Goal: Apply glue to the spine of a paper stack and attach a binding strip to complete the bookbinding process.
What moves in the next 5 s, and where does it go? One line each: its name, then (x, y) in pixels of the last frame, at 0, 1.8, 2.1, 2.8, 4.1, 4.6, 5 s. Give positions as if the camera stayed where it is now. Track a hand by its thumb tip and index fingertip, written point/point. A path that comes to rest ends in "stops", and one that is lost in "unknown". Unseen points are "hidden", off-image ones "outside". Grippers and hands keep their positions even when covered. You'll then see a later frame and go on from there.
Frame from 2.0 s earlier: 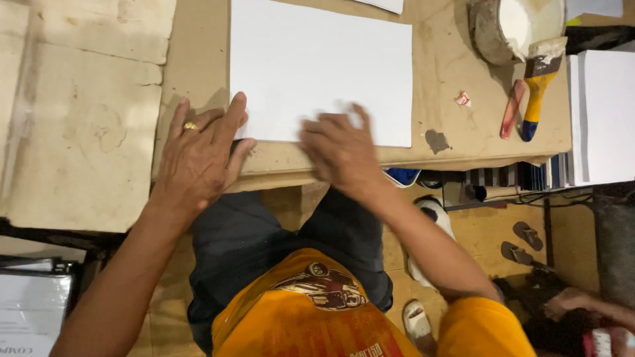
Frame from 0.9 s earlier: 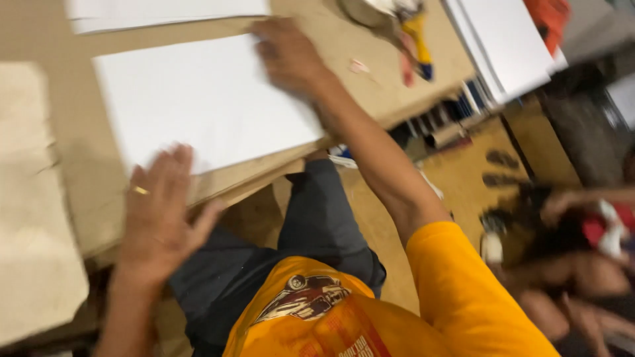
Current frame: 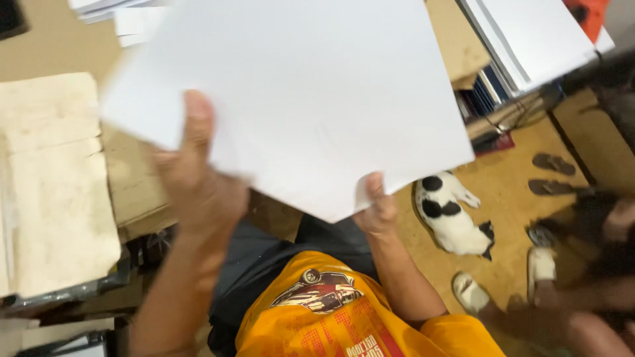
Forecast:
plain white paper stack: (298, 89) hidden (476, 23) stops
left hand: (193, 100)/(201, 92) (223, 90)/(231, 90) unknown

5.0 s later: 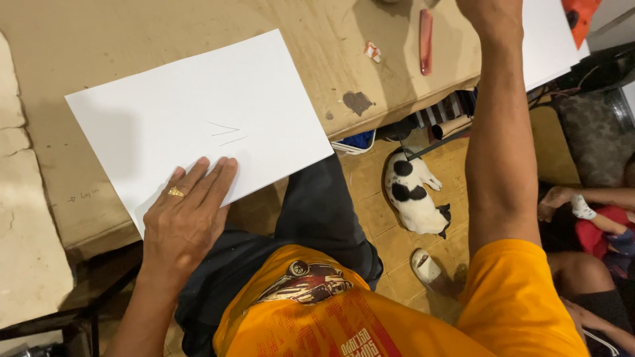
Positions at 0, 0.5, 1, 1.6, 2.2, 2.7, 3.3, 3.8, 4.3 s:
white paper stack with pen marks: (201, 129) (225, 139) (227, 138) (224, 140) (222, 147) (244, 133) (241, 131) (241, 134) (239, 138)
yellow-handled glue brush: hidden (423, 183) (331, 220) (310, 251) (429, 201) (332, 221) (326, 231) (319, 250) (330, 248)
left hand: (212, 190)/(232, 165) (239, 198)/(254, 173) (243, 199)/(254, 175) (245, 200)/(256, 176) (157, 242)/(186, 204) (219, 221)/(226, 204) (221, 219)/(228, 201) (207, 215)/(226, 205) (214, 214)/(229, 206)

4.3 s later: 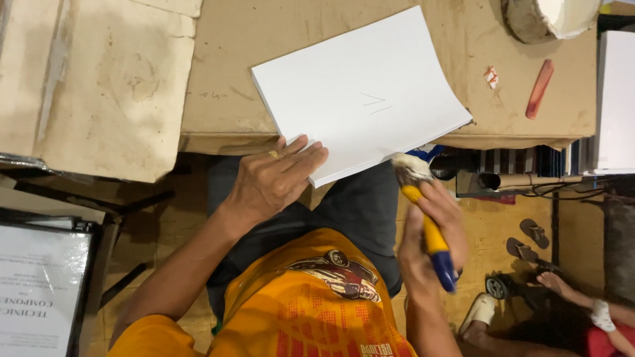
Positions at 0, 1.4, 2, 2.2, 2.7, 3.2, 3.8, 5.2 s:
white paper stack with pen marks: (362, 96) (363, 97) (371, 99) (359, 94) (383, 99) (381, 94) (388, 94) (397, 95)
yellow-handled glue brush: (425, 218) (575, 169) (580, 147) (608, 179) (411, 294) (365, 313) (425, 280) (380, 266)
left hand: (305, 156)/(325, 153) (275, 149)/(285, 135) (270, 148)/(261, 144) (268, 151)/(272, 131) (360, 171)/(371, 163) (365, 168)/(378, 161) (372, 172)/(381, 164) (391, 170)/(402, 164)
right hand: (412, 217)/(412, 206) (555, 163)/(553, 160) (576, 135)/(564, 131) (603, 179)/(586, 179) (367, 282)/(391, 286) (347, 323)/(342, 300) (391, 257)/(409, 258) (361, 279)/(363, 263)

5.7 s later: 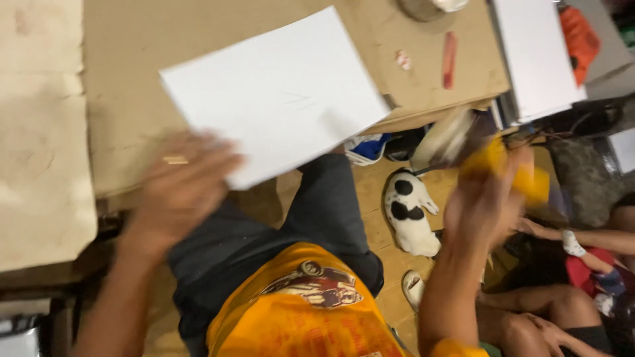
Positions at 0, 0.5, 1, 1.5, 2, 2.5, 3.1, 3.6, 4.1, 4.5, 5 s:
white paper stack with pen marks: (276, 96) (257, 90) stops
yellow-handled glue brush: (486, 161) (474, 8) (514, 9) stops
left hand: (225, 177)/(237, 159) (164, 160)/(178, 136) (142, 179)/(181, 140) (181, 141)/(201, 104) (392, 116)/(388, 90) (371, 135)/(376, 132) (379, 144)/(379, 134) (371, 166)/(375, 162) (328, 135)/(329, 120) (326, 138)/(320, 123) (325, 138)/(319, 125)
right hand: (526, 178)/(516, 173) (475, 25)/(459, 21) (422, 85)/(427, 72) (411, 64)/(413, 47) (418, 78)/(428, 61) (375, 139)/(379, 117) (384, 144)/(393, 130) (372, 171)/(388, 150) (368, 140)/(390, 127) (364, 136)/(386, 125) (363, 135)/(381, 129)

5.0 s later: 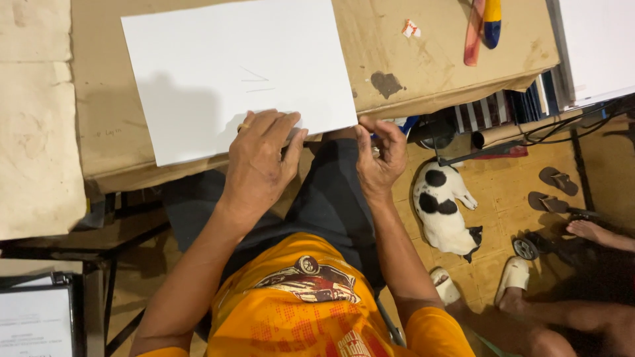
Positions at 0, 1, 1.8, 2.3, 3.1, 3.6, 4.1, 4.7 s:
left hand: (306, 132)/(299, 118) (301, 129)/(296, 118) (275, 140)/(278, 120) (342, 117)/(347, 120) (266, 190)/(270, 187) (158, 189)/(153, 178) (169, 173)/(159, 162) (167, 170)/(159, 161)
right hand: (361, 126)/(380, 120) (362, 123)/(382, 107) (419, 29)/(428, 6) (366, 119)/(375, 76) (294, 182)/(289, 152) (387, 40)/(390, 33) stops

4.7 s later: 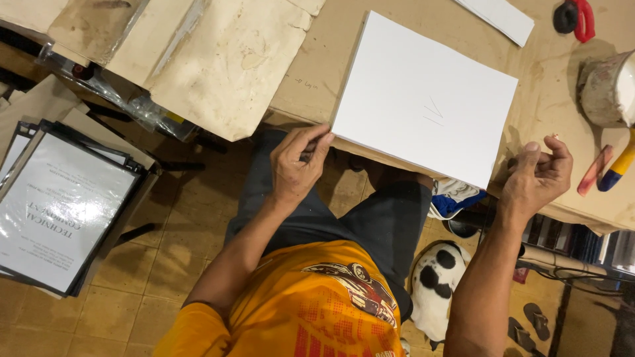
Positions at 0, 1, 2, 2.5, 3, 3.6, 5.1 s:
long white paper strip: (493, 14) (493, 14) (493, 14) (493, 14) (493, 14) (493, 14) outside
left hand: (332, 138)/(329, 127) (327, 137)/(328, 133) (378, 83)/(383, 72) (446, 12)/outside (451, 8)/outside outside outside
right hand: (539, 143)/(545, 141) (540, 145)/(545, 144) (538, 146)/(541, 144) (526, 154)/(532, 152) (535, 146)/(534, 146) (534, 148)/(532, 148) outside

